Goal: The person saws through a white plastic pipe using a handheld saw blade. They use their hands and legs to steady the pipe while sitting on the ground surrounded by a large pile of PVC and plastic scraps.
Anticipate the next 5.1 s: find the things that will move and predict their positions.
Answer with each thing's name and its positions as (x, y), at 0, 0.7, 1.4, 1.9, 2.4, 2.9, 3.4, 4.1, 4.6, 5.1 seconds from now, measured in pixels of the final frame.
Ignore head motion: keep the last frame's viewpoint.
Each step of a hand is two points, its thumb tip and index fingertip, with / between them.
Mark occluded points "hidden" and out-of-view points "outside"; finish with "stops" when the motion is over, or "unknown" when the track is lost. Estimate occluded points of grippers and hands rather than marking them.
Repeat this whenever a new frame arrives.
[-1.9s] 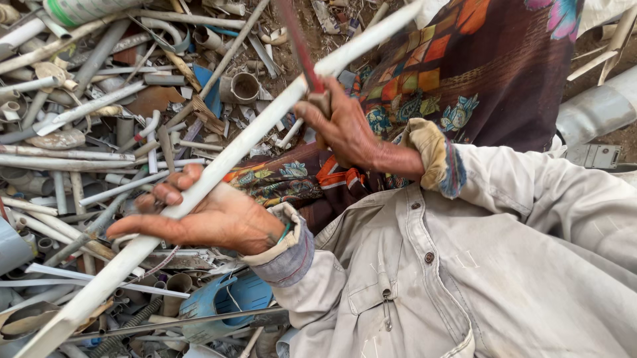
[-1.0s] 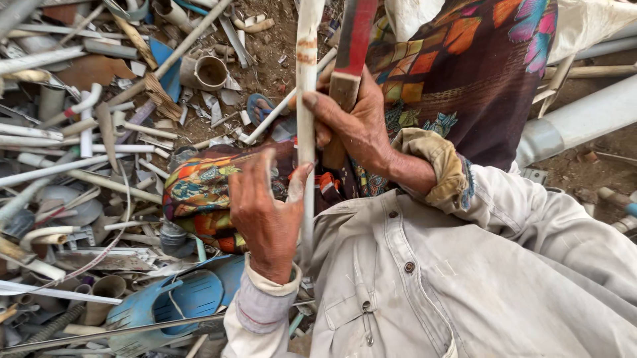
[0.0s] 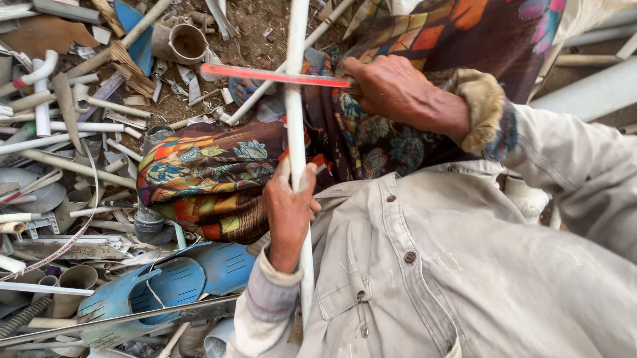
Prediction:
long white plastic pipe: (296, 134) (268, 143) (274, 146) (269, 141) (270, 138) (276, 122) (285, 111) (288, 104) (297, 123) (282, 135)
red saw blade: (287, 78) (251, 153) (257, 130) (260, 157) (243, 68) (244, 106) (282, 12) outside (321, 39) (264, 124)
left hand: (312, 169)/(308, 162) (308, 165)/(296, 161) (305, 167)/(298, 166) (299, 161)/(287, 169) (298, 169)/(284, 161) (306, 183)/(294, 173) (301, 196)/(279, 181) (303, 202)/(282, 187) (309, 183)/(301, 171) (284, 178)/(301, 175)
right hand: (358, 86)/(358, 78) (340, 139)/(335, 130) (349, 114)/(356, 114) (333, 131)/(338, 133) (332, 89)/(333, 77) (328, 93)/(331, 94) (336, 51)/(355, 43) (332, 55)/(337, 44) (299, 86)/(304, 91) (327, 134)/(344, 128)

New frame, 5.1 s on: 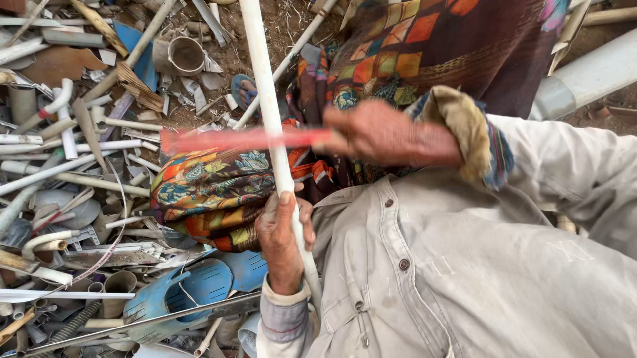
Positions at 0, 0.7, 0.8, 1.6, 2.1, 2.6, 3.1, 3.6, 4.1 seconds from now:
long white plastic pipe: (278, 149) (272, 150) (278, 155) (282, 150) (288, 161) (275, 155) (271, 155) (261, 152) (269, 144)
red saw blade: (259, 139) (249, 168) (244, 61) (250, 172) (267, 32) (245, 167) (237, 77) (225, 74) (235, 163)
left hand: (285, 193)/(302, 185) (272, 190)/(297, 183) (276, 196)/(299, 189) (288, 185)/(302, 185) (293, 199)/(304, 193) (265, 194)/(296, 189) (261, 188)/(292, 184) (252, 185)/(282, 183) (262, 177)/(292, 174)
right hand: (323, 141)/(341, 130) (317, 129)/(288, 130) (311, 85)/(321, 76) (311, 148)/(331, 132) (304, 76)/(317, 72) (308, 159)/(319, 136) (303, 91)/(278, 81) (288, 93)/(292, 100) (299, 160)/(311, 139)

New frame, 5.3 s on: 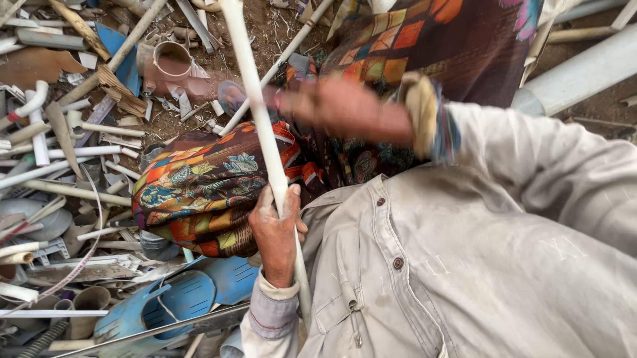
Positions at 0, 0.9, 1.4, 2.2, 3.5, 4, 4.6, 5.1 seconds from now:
long white plastic pipe: (271, 154) (261, 162) (262, 157) (284, 149) (281, 149) (283, 152) (269, 154) (273, 156)
red saw blade: (224, 89) (217, 74) (211, 81) (227, 174) (245, 150) (248, 48) (214, 185) (223, 136)
left hand: (298, 187)/(297, 188) (270, 190)/(289, 197) (294, 173)/(294, 170) (309, 180)/(311, 179) (298, 169)/(300, 164) (300, 178)/(290, 164) (283, 170)/(289, 170) (283, 172)/(294, 164)
right hand: (291, 114)/(297, 105) (283, 99)/(303, 111) (277, 126)/(299, 100) (280, 158)/(299, 141) (305, 150)/(326, 134) (299, 76)/(313, 79) (284, 176)/(305, 154) (302, 138)/(322, 125)

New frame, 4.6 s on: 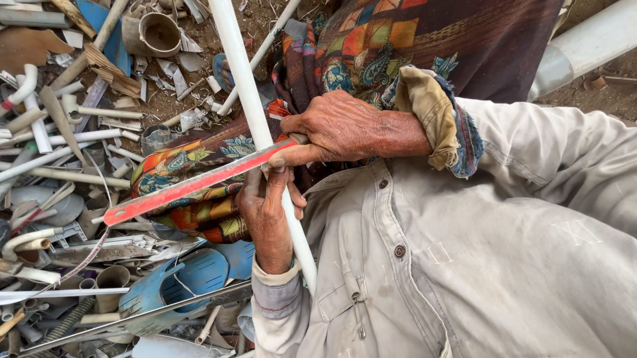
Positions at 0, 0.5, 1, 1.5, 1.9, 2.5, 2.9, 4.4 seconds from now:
long white plastic pipe: (264, 144) (268, 146) (258, 145) (266, 143) (265, 142) (291, 141) (288, 127) (281, 132)
red saw blade: (209, 179) (215, 126) (227, 161) (233, 154) (233, 155) (236, 68) (242, 153) (237, 183)
left hand: (279, 161)/(286, 160) (280, 163)/(291, 152) (278, 158)/(282, 161) (285, 159)/(290, 159) (281, 158)/(289, 162) (306, 174)/(312, 177) (306, 174)/(312, 175) (304, 165)/(310, 160)
right hand: (280, 168)/(304, 141) (299, 124)/(321, 108) (296, 156)/(324, 126) (299, 154)/(333, 123) (298, 152)/(331, 120) (303, 93)/(339, 80) (297, 127)/(325, 110) (304, 165)/(321, 133)

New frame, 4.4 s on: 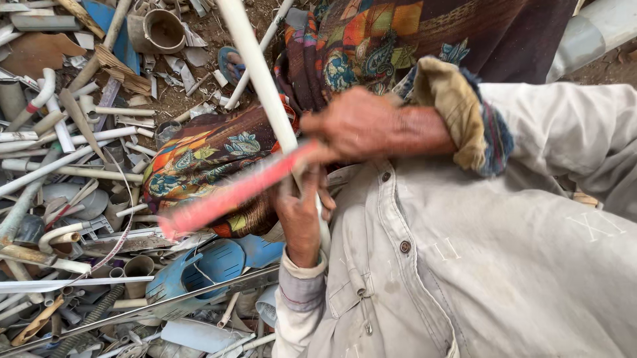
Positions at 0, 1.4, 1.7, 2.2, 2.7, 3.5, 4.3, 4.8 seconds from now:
long white plastic pipe: (284, 134) (281, 144) (274, 150) (278, 154) (276, 145) (274, 166) (253, 150) (244, 154)
red saw blade: (244, 189) (224, 146) (232, 172) (220, 46) (224, 167) (217, 103) (194, 149) (167, 110)
left hand: (309, 167)/(316, 160) (314, 180)/(311, 179) (307, 176)/(304, 175) (308, 185)/(306, 183) (311, 184)/(308, 183) (305, 189)/(308, 188) (288, 196)/(293, 195) (282, 203)/(287, 201)
right hand: (309, 166)/(325, 131) (302, 137)/(302, 116) (304, 144)/(296, 124) (306, 67)/(275, 51) (292, 159)/(309, 135) (302, 102)/(266, 98) (271, 133)/(296, 118) (258, 118)/(284, 109)

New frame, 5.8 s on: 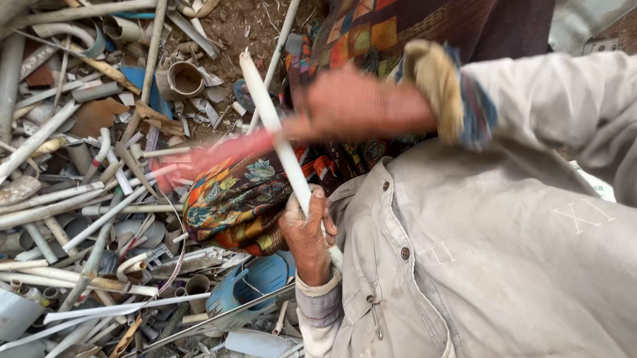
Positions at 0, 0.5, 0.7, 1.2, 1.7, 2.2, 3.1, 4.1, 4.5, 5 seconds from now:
long white plastic pipe: (289, 161) (294, 152) (281, 137) (269, 140) (255, 144) (262, 144) (268, 168) (270, 175) (180, 252) (127, 330)
red saw blade: (229, 154) (232, 118) (245, 174) (225, 178) (242, 182) (200, 80) (199, 151) (190, 144) (250, 22) (189, 110)
left hand: (321, 190)/(323, 192) (327, 187)/(325, 191) (319, 180)/(310, 180) (299, 188)/(287, 182) (294, 190)/(283, 189) (289, 194)/(266, 189) (299, 191)/(307, 195) (305, 205)/(313, 208) (188, 267)/(225, 237) outside
right hand: (285, 139)/(326, 124) (297, 131)/(305, 103) (295, 164)/(320, 141) (278, 178)/(319, 157) (291, 176)/(331, 142) (271, 116)/(298, 105) (274, 139)/(304, 127) (271, 140)/(288, 143) (275, 35)/(296, 57) (248, 143)/(251, 146)

